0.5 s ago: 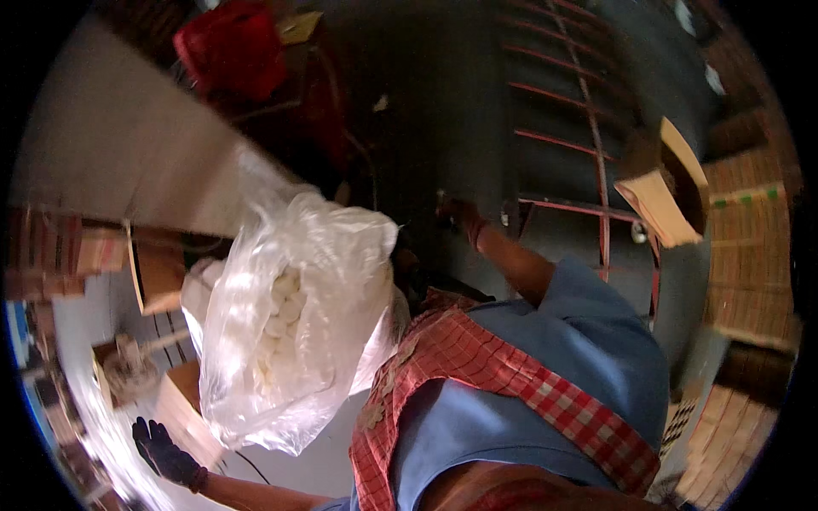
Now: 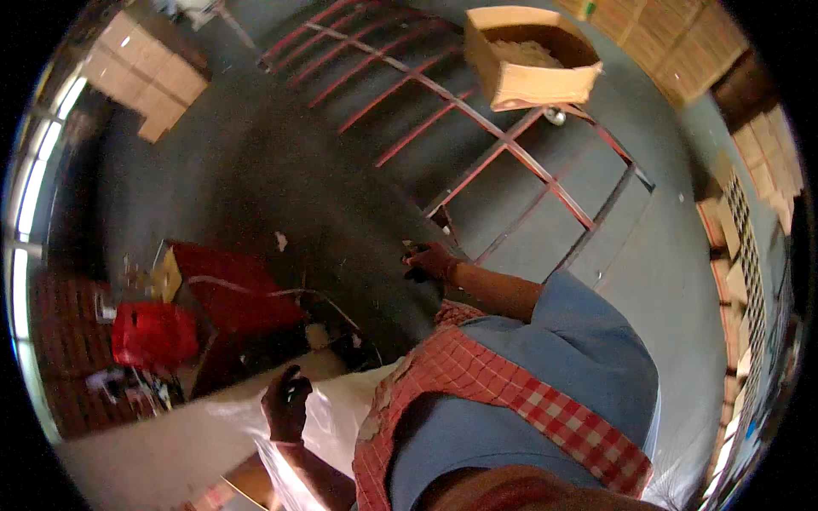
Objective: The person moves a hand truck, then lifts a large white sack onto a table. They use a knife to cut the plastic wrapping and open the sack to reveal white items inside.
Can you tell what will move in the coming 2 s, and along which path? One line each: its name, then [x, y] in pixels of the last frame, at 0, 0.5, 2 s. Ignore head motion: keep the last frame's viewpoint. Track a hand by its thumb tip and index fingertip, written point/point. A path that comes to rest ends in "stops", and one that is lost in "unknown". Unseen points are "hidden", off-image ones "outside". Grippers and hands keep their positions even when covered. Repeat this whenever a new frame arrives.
small knife: [409, 248] [489, 219] [491, 336]
left hand: [305, 383]/[297, 367] [332, 274]/[330, 264] [478, 98]/[479, 87]
right hand: [408, 257]/[406, 249] [482, 231]/[480, 228] [484, 332]/[482, 330]

